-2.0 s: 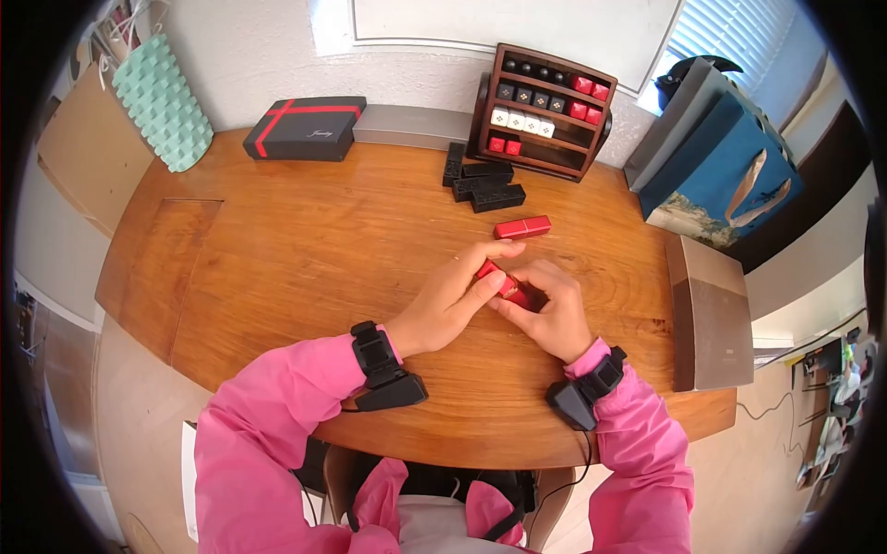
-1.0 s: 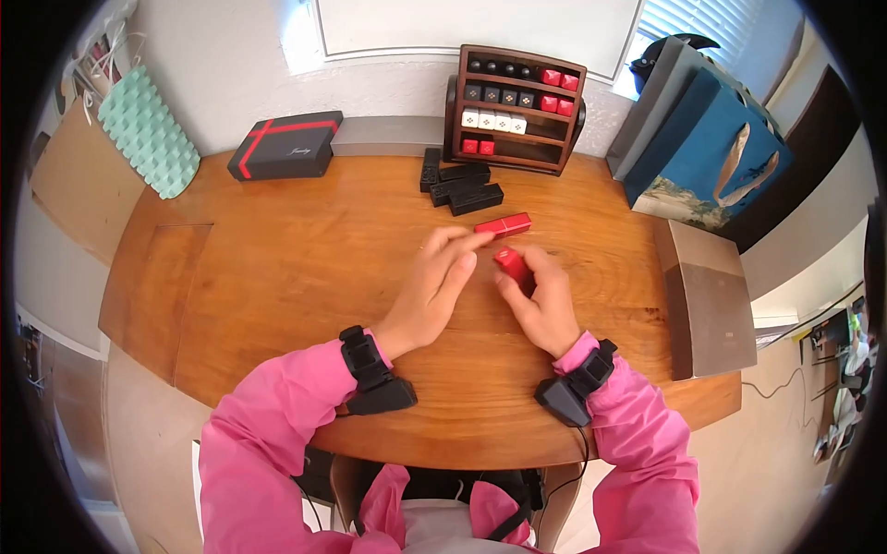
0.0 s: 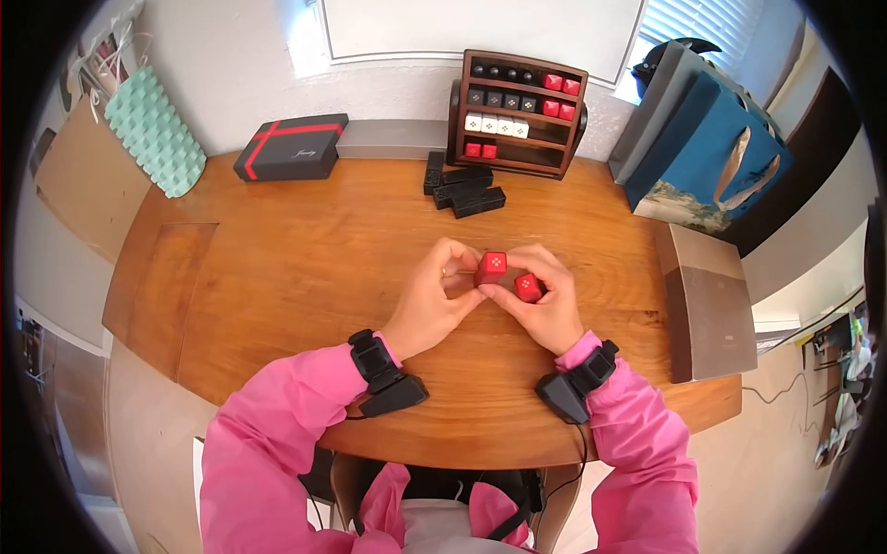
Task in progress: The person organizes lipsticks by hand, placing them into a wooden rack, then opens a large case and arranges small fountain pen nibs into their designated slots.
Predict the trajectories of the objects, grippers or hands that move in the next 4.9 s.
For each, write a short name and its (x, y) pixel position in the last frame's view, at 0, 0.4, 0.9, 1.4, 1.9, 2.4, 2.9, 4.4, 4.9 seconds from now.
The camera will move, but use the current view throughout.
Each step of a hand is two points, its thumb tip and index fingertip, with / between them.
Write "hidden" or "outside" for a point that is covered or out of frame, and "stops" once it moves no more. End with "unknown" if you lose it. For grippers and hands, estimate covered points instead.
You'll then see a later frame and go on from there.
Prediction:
red square lipstick: (492, 267) (486, 266) (493, 269) (487, 277) (494, 294) (498, 296) (497, 297) (480, 278) (482, 284)
left hand: (483, 292)/(473, 263) (488, 283)/(483, 252) (447, 256)/(457, 238) (490, 285)/(482, 267) (494, 305)/(493, 285) (495, 308)/(500, 285) (493, 308)/(501, 286) (491, 281)/(476, 270) (456, 251)/(457, 237)
right hand: (486, 284)/(495, 255) (481, 296)/(492, 271) (487, 288)/(495, 265) (486, 296)/(490, 271) (486, 303)/(486, 274) (487, 302)/(486, 275) (487, 300)/(484, 278) (485, 295)/(490, 273) (480, 304)/(486, 283)

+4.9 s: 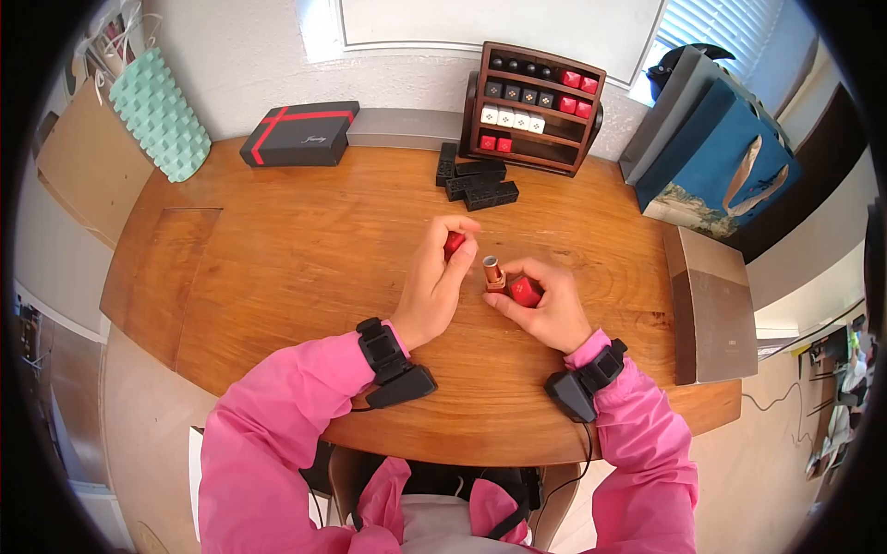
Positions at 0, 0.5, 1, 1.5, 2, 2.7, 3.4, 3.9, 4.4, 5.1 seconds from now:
red square lipstick: (525, 291) (531, 287) (541, 281) (530, 274) (524, 292) (515, 290) (570, 167) hidden hidden hidden
red square lipstick: (495, 278) (492, 267) (493, 265) (484, 262) (502, 290) (494, 291) (556, 166) hidden hidden hidden
left hand: (471, 243)/(472, 230) (489, 251)/(501, 240) (491, 259)/(502, 232) (500, 270)/(499, 229) (511, 306)/(521, 264) (505, 303)/(520, 276) (559, 175)/(576, 155) (527, 167)/(558, 142) (535, 175)/(531, 153) (564, 167)/(557, 132)
right hand: (492, 299)/(499, 278) (494, 290)/(504, 268) (497, 285)/(504, 273) (496, 289)/(506, 255) (493, 311)/(494, 271) (498, 304)/(498, 267) (517, 264)/(539, 216) (517, 266)/(534, 224) (518, 265)/(528, 236) (517, 267)/(526, 236)

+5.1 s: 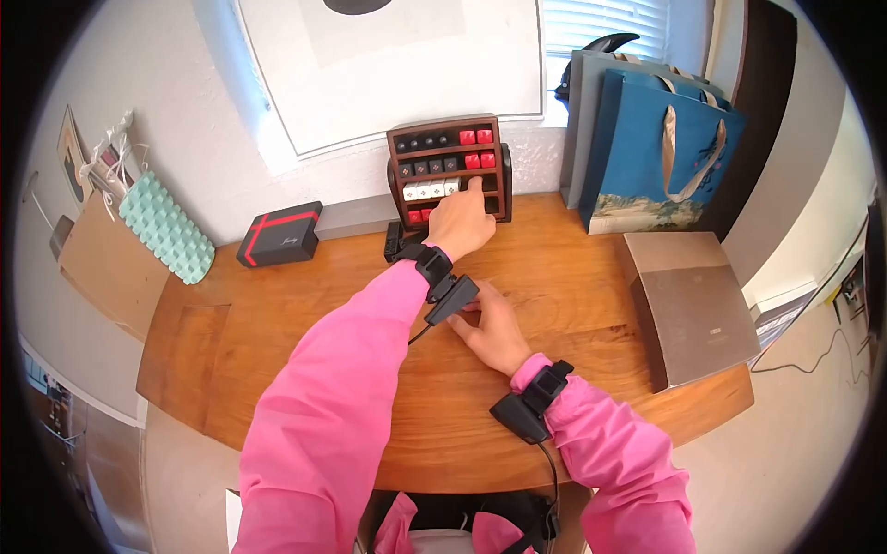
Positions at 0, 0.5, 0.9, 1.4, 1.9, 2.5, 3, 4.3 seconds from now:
black textured lipstick: (392, 240) (392, 240) (395, 245) (398, 253) hidden hidden hidden (437, 309)
black textured lipstick: (433, 259) (433, 259) (433, 259) (437, 270) (459, 353) (458, 357) (461, 340) hidden
left hand: (482, 218)/(473, 187) (469, 234)/(472, 189) (415, 256)/(402, 221) (429, 300)/(418, 253) (457, 329)/(458, 264) (480, 237)/(462, 202) (433, 274)/(431, 237) (439, 335)/(427, 268)
right hand: (451, 317)/(456, 289) (452, 317)/(456, 283) (452, 318)/(453, 287) (451, 320)/(452, 289) (450, 312)/(462, 270) (433, 334)/(457, 286) (425, 354)/(447, 285) (451, 333)/(434, 291)

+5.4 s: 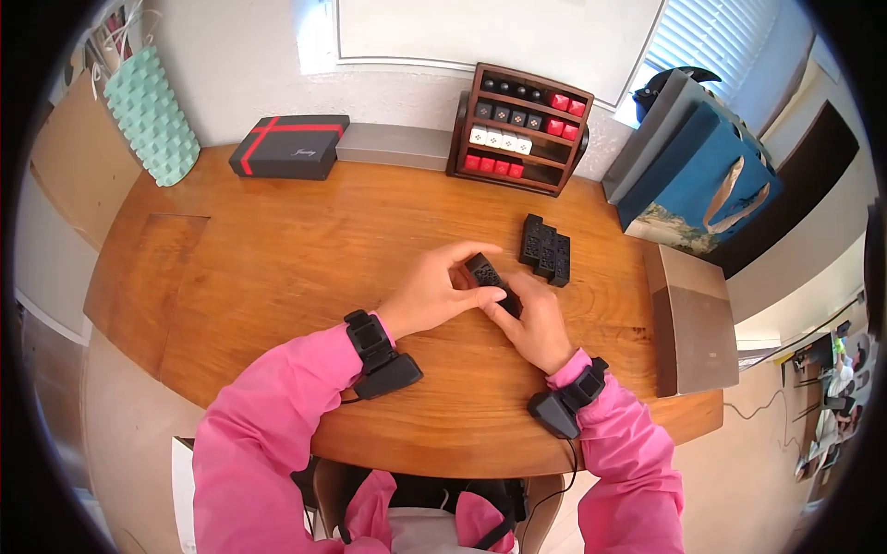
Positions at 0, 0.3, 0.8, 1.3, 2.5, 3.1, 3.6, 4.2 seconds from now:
black textured lipstick: (492, 281) (493, 279) (503, 283) (505, 302) (504, 313) (509, 319) (492, 293) (497, 294)
left hand: (495, 292)/(498, 259) (492, 266)/(491, 254) (495, 290)/(488, 259) (495, 315)/(497, 291) (501, 326)/(512, 298) (497, 332)/(519, 312) (493, 290)/(478, 275) (490, 282)/(483, 271)
right hand: (480, 303)/(491, 283) (481, 298)/(493, 276) (491, 297)/(493, 269) (488, 312)/(481, 276) (485, 325)/(479, 301) (487, 328)/(470, 293) (481, 310)/(481, 284) (483, 304)/(484, 279)

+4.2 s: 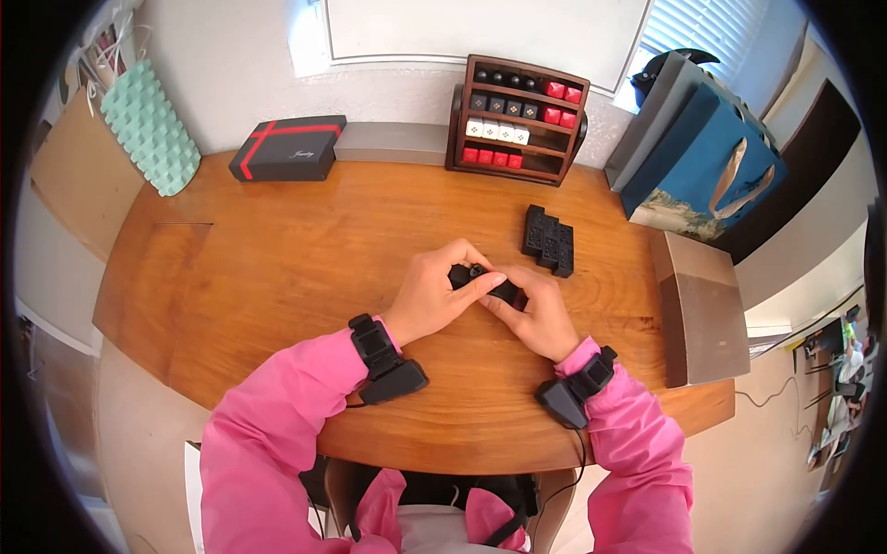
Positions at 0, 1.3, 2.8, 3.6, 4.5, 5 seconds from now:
black textured lipstick: (499, 287) (491, 272) (507, 287) (519, 286) (519, 291) (524, 285)
black textured lipstick: (532, 230) (532, 230) (532, 230) (511, 229) (475, 271) (486, 274)
left hand: (491, 275)/(485, 264) (474, 241)/(489, 231) (490, 269)/(501, 266) (504, 254)/(520, 217) (479, 275)/(478, 248) (427, 241)/(434, 216)
right hand: (486, 297)/(486, 272) (488, 294)/(492, 273) (491, 297)/(492, 279) (497, 292)/(508, 269) (482, 300)/(493, 271) (485, 294)/(491, 271)

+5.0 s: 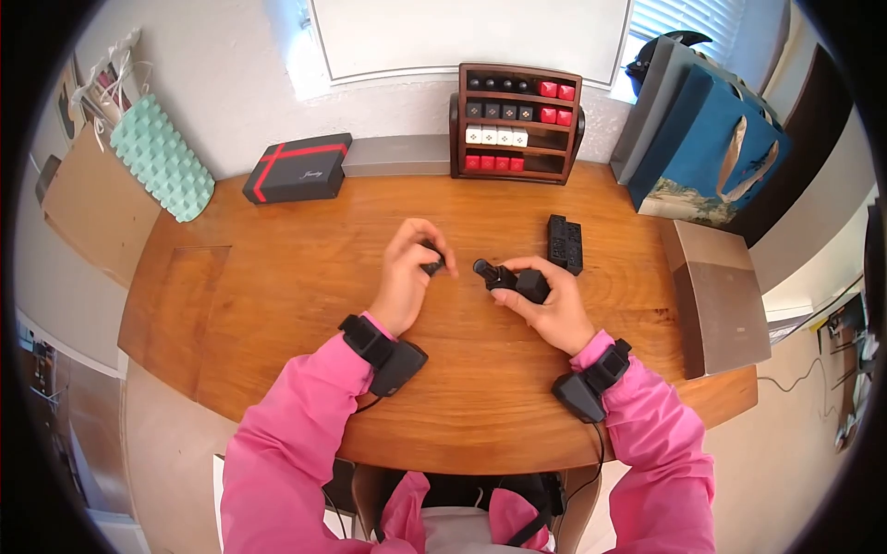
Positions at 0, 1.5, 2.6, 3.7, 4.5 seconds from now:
black textured lipstick: (532, 285) (531, 303) (535, 290) (530, 290) (541, 283)
black textured lipstick: (496, 277) (504, 312) (493, 285) (490, 285) (490, 278)
left hand: (434, 249)/(439, 225) (511, 324)/(524, 299) (492, 276)/(472, 272) (454, 250)/(458, 236) (480, 265)/(488, 231)
right hand: (494, 297)/(500, 274) (498, 322)/(494, 295) (498, 305)/(504, 280) (496, 304)/(504, 283) (502, 289)/(504, 277)

